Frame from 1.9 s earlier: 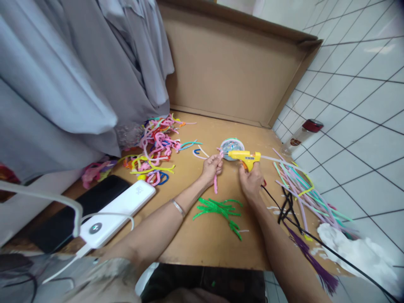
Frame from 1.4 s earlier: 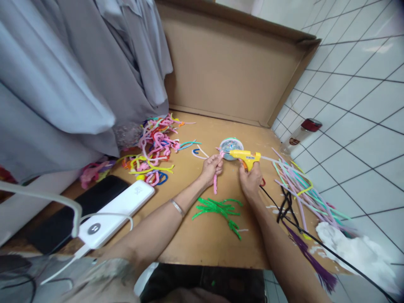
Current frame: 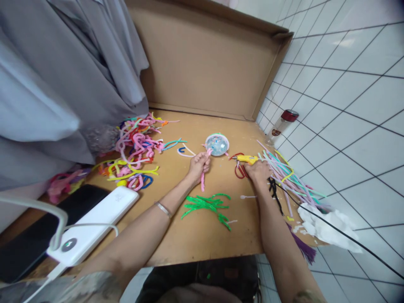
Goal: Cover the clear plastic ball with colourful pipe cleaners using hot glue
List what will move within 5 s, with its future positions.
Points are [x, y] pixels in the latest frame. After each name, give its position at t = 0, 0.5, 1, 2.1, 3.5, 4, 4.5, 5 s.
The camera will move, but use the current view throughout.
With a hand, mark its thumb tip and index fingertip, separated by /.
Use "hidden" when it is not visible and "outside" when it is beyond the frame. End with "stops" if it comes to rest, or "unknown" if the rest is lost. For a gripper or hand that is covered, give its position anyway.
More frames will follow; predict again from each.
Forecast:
twisted pink pipe cleaners: [204, 169] [204, 169] [204, 170] [209, 173] [211, 174] stops
left hand: [212, 153]/[207, 158] [211, 152]/[207, 157] [211, 153]/[208, 158] [218, 159]/[216, 159] [219, 161]/[216, 161] stops
right hand: [247, 163]/[257, 163] [240, 165]/[244, 167] [242, 164]/[244, 167] [217, 158]/[218, 160] [218, 158]/[218, 160] [220, 158]/[219, 158] stops

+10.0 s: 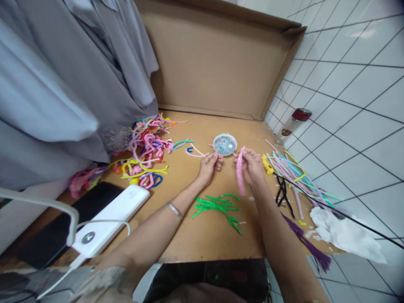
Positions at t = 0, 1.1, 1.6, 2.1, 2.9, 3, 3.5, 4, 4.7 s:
twisted pink pipe cleaners: [240, 171] [259, 182] [265, 189] [258, 178] [256, 176] [259, 178] [259, 176] [257, 176] [236, 176]
left hand: [219, 152]/[222, 158] [219, 152]/[220, 158] [219, 152]/[220, 158] [219, 151]/[220, 158] [219, 151]/[220, 158] [219, 151]/[220, 158] [219, 151]/[220, 158] [219, 151]/[220, 158] [227, 160]/[229, 157]
right hand: [239, 151]/[240, 155] [231, 170]/[231, 172] [232, 170]/[232, 171] [231, 170]/[229, 172] [231, 169]/[229, 171] [232, 168]/[230, 169] [232, 168]/[231, 170] [232, 169]/[230, 171] [228, 161]/[229, 163]

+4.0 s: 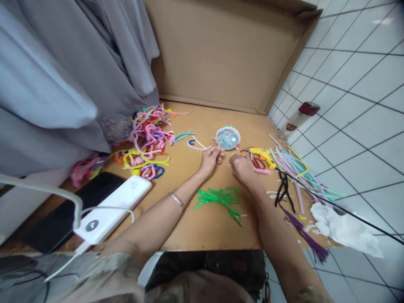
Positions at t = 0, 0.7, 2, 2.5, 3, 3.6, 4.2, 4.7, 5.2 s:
twisted pink pipe cleaners: [259, 171] [239, 170] [233, 167] [227, 155] [217, 154] [211, 151] [217, 160] [218, 164] [217, 165]
left hand: [222, 145]/[222, 152] [231, 153]/[232, 151] [227, 149]/[224, 153] [218, 141]/[223, 146] [206, 135]/[205, 144] [201, 135]/[197, 144] [209, 137]/[206, 148] [212, 142]/[210, 151] [212, 140]/[213, 148]
right hand: [234, 163]/[232, 165] [231, 154]/[232, 157] [224, 153]/[226, 158] [223, 154]/[225, 162] [226, 148]/[222, 160] [220, 161]/[221, 166] [220, 158]/[220, 166] [215, 162]/[221, 168] [212, 162]/[215, 166]

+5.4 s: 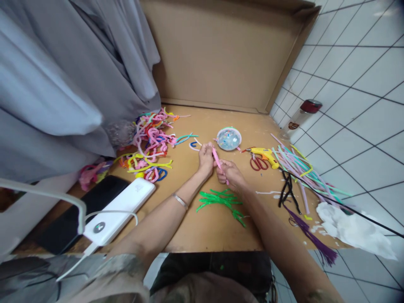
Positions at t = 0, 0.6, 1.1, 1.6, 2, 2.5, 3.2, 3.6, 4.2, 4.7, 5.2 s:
twisted pink pipe cleaners: [218, 162] [213, 157] [219, 152] [222, 149] [213, 149] [211, 150] [212, 151] [213, 152] [213, 150] [216, 149] [212, 150]
left hand: [212, 140]/[212, 150] [207, 140]/[208, 150] [217, 140]/[217, 149] [227, 148]/[226, 155] [211, 138]/[211, 145] [209, 139]/[208, 146] [211, 140]/[210, 146] [212, 141]/[210, 148] [211, 141]/[211, 143] [204, 136]/[204, 139] [200, 137]/[200, 140]
right hand: [214, 161]/[215, 166] [214, 160]/[214, 167] [220, 156]/[220, 164] [224, 153]/[223, 161] [224, 151]/[221, 164] [218, 164]/[220, 169] [219, 153]/[212, 169] [213, 161]/[213, 165] [219, 162]/[219, 164] [225, 158]/[227, 161] [222, 160]/[220, 167]

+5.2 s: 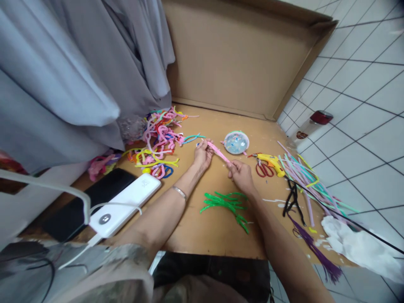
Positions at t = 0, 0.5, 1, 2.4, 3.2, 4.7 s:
twisted pink pipe cleaners: [219, 152] [219, 154] [227, 146] [240, 130] [236, 139] [238, 139]
left hand: [208, 138]/[208, 141] [207, 139]/[207, 141] [215, 142]/[212, 138] [228, 132]/[226, 134] [224, 140]/[224, 143] [226, 139]/[223, 141]
right hand: [229, 163]/[226, 170] [228, 163]/[225, 168] [245, 159]/[240, 156] [254, 141]/[251, 142] [248, 151]/[244, 148] [254, 145]/[256, 145]

